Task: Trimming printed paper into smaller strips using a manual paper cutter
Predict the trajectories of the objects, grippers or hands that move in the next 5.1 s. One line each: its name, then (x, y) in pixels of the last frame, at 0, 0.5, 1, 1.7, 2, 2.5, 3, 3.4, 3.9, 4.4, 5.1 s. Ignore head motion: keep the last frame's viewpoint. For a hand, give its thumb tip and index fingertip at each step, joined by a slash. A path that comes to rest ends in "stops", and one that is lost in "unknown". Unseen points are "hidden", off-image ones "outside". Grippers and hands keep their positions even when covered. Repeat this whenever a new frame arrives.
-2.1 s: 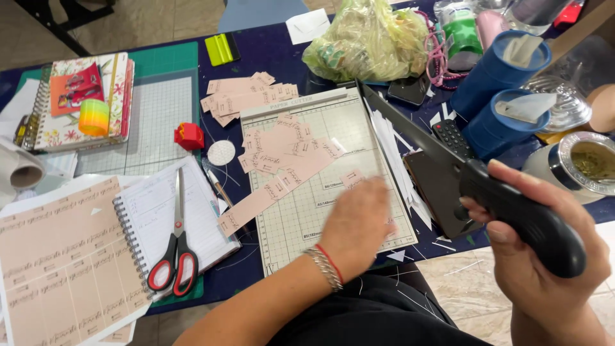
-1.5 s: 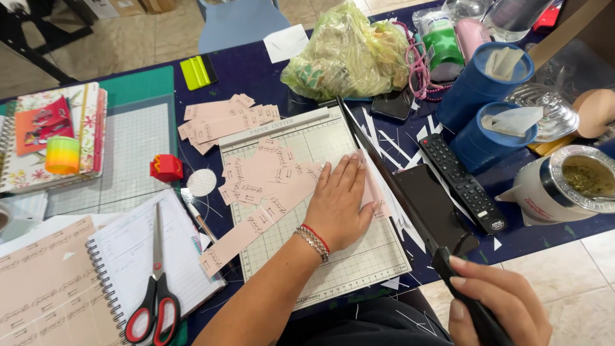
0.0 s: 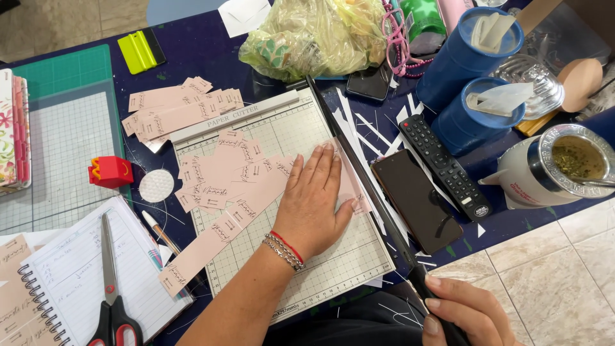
black paper cutter blade arm: (394, 235) (393, 236) (392, 235) (388, 234) (390, 232) (434, 237) (437, 228) (437, 232) (422, 248) (393, 239) (389, 233)
short pink printed paper strip: (348, 179) (347, 179) (347, 179) (346, 184) (350, 193) (352, 224) (341, 234) (341, 234) (318, 200) (312, 194) (313, 190)
left hand: (355, 199)/(339, 155) (355, 200)/(339, 156) (363, 203)/(343, 157) (363, 205)/(346, 156) (368, 208)/(348, 158) (375, 239)/(335, 215) (364, 139)/(378, 159) (408, 310)/(408, 293) (380, 235)/(348, 184) (376, 233)/(344, 182) (377, 233)/(343, 180)
right hand: (431, 308)/(429, 305) (431, 307)/(431, 303) (431, 309)/(430, 304) (421, 313)/(427, 301) (423, 311)/(428, 299) (477, 279)/(500, 268) (486, 268)/(520, 253) (478, 263)/(508, 252) (458, 298)/(456, 274) (427, 307)/(430, 298) (424, 306)/(427, 299)

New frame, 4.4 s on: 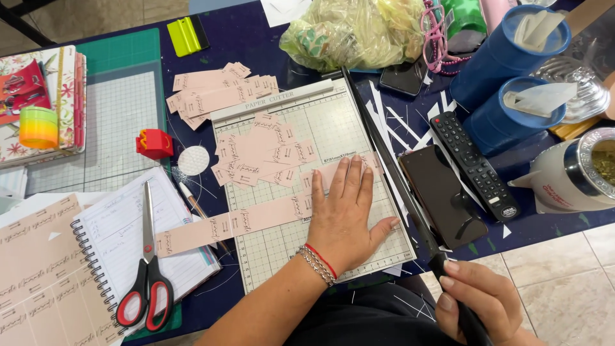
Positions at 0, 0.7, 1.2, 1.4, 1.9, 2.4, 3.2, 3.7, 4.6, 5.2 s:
black paper cutter blade arm: (415, 223) (412, 219) (412, 218) (413, 219) (417, 225) (435, 226) (429, 224) (433, 226) (433, 224) (435, 230)
short pink printed paper strip: (341, 172) (342, 169) (342, 170) (343, 170) (349, 186) (277, 162) (254, 153) stops
long pink printed paper strip: (237, 222) (237, 222) (237, 222) (237, 222) (237, 222) (237, 222) (259, 231) (277, 221) (291, 218) (295, 225)
left hand: (398, 218)/(370, 167) (399, 219)/(370, 165) (400, 218)/(371, 165) (400, 217)/(373, 164) (406, 228)/(381, 181) (299, 155)/(298, 154) (246, 270)/(248, 223) (265, 247)/(267, 206) (408, 252)/(361, 190) (420, 291)/(402, 212)
right hand: (445, 290)/(449, 281) (442, 290)/(445, 283) (442, 291)/(445, 284) (444, 292)/(447, 284) (440, 289)/(443, 279) (469, 274)/(462, 267) (466, 273)/(459, 263) (449, 273)/(460, 260) (453, 273)/(455, 263) (456, 277)/(456, 266)

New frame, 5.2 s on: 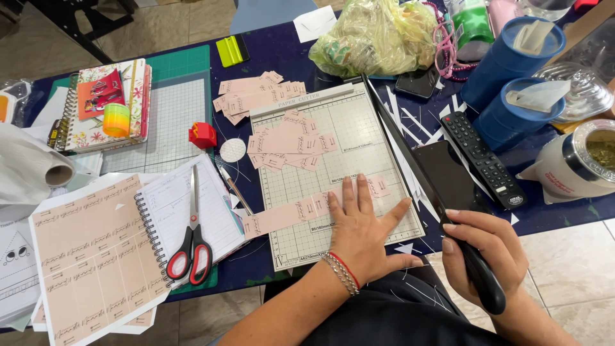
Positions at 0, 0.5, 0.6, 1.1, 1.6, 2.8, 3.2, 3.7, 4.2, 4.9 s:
black paper cutter blade arm: (432, 200) (438, 195) (439, 195) (428, 199) (421, 199) (418, 201) (432, 191) (446, 178) (439, 184) (435, 184)
long pink printed paper strip: (315, 207) (324, 201) (345, 190) (395, 164) (392, 160) (391, 161) (387, 158) (392, 159) (394, 158) (389, 155)
left hand: (425, 265)/(410, 197) (327, 232)/(308, 199) (353, 226)/(330, 187) (412, 207)/(388, 164) (412, 202)/(386, 160) (411, 202)/(385, 160) (390, 161)/(378, 137) (382, 139)/(375, 117) (380, 168)/(388, 160) (376, 166)/(374, 136)
right hand: (450, 238)/(450, 230) (453, 228)/(464, 225) (455, 227)/(465, 224) (446, 238)/(451, 234) (437, 246)/(443, 245) (434, 248)/(442, 247) (453, 226)/(460, 223) (466, 197)/(475, 196) (457, 213)/(465, 210) (455, 220)/(462, 216)

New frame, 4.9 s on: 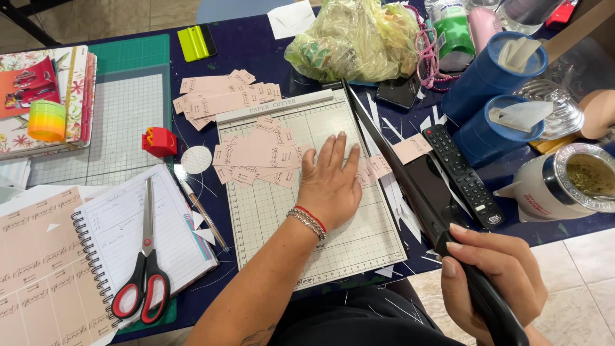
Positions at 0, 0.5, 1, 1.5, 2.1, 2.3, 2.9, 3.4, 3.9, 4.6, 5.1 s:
black paper cutter blade arm: (428, 213) (416, 221) (404, 220) (404, 221) (404, 221) (404, 221) (421, 214) (412, 218) stops
long pink printed paper strip: (371, 168) (377, 176) (375, 176) (375, 175) (375, 172) (375, 171) (362, 144) (360, 141) (360, 141) (360, 141) (361, 146)
left hand: (358, 181)/(356, 148) (361, 180)/(369, 170) (357, 178)/(370, 166) (357, 181)/(369, 169) (358, 177)/(370, 165) (359, 177)/(369, 164) (337, 151)/(353, 141) (348, 146)/(355, 132) (344, 147)/(355, 131) (343, 148)/(356, 132) (354, 144)/(354, 137)
right hand: (449, 255)/(456, 251) (434, 269)/(439, 265) (425, 275)/(430, 275) (423, 276)/(428, 274) (423, 277)/(429, 275) (423, 278)/(430, 275) (446, 257)/(451, 257) (433, 267)/(440, 269) stops

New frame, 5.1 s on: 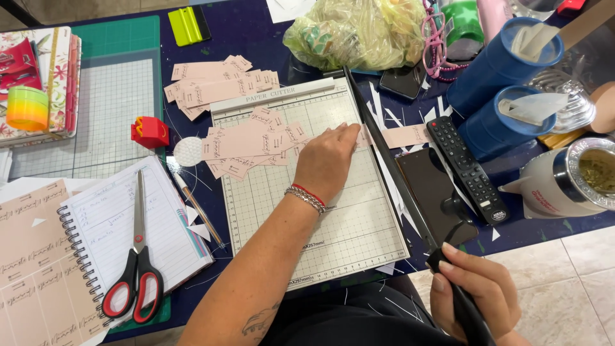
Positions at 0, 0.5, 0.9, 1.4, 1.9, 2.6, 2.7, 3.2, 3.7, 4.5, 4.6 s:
black paper cutter blade arm: (417, 219) (416, 217) (415, 219) (414, 219) (415, 220) (420, 219) (424, 215) (433, 217) (454, 210) (457, 194) (445, 200)
long pink printed paper strip: (364, 140) (364, 139) (364, 140) (364, 140) (364, 140) (343, 156) (346, 172) (335, 175) (343, 176) (368, 183) (371, 175)
left hand: (357, 138)/(357, 131) (357, 139)/(359, 124) (358, 139)/(358, 124) (355, 138)/(358, 123) (352, 138)/(358, 123) (352, 151)/(352, 147) (360, 160)/(360, 159) (364, 298)/(367, 296) (367, 201)/(347, 170) (389, 207)/(373, 163) (390, 203)/(372, 154)
right hand: (440, 270)/(443, 269) (438, 270)/(442, 269) (438, 268)/(442, 269) (437, 271)/(441, 270) (437, 269)/(441, 271) (442, 267)/(446, 266) (447, 265)/(449, 263) (449, 265)/(452, 265) (478, 234)/(482, 237) (493, 221)/(496, 224) (477, 242)/(487, 240)

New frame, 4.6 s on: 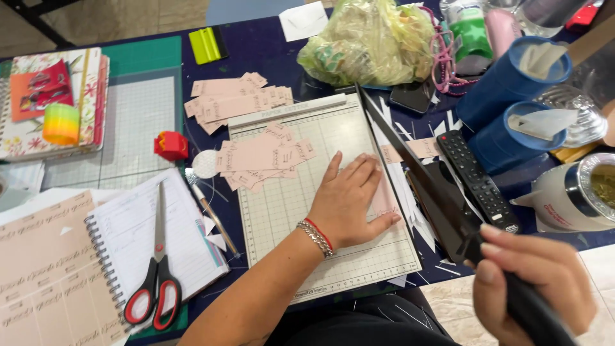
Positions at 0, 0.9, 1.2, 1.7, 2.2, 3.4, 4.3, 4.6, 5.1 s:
black paper cutter blade arm: (454, 216) (426, 230) (423, 229) (422, 230) (422, 232) (424, 233) (417, 229) (414, 227) (426, 228)
left hand: (399, 216)/(381, 169) (390, 209)/(383, 162) (388, 209)/(383, 162) (389, 209)/(383, 161) (390, 210)/(383, 162) (398, 212)/(385, 161) stops
right hand: (486, 258)/(496, 256) (445, 286)/(452, 286) (443, 288)/(452, 286) (442, 288)/(453, 288) (446, 288)/(455, 290) (447, 291)/(453, 288) (440, 293)/(447, 289) (436, 293)/(444, 288) (447, 287)/(455, 285)

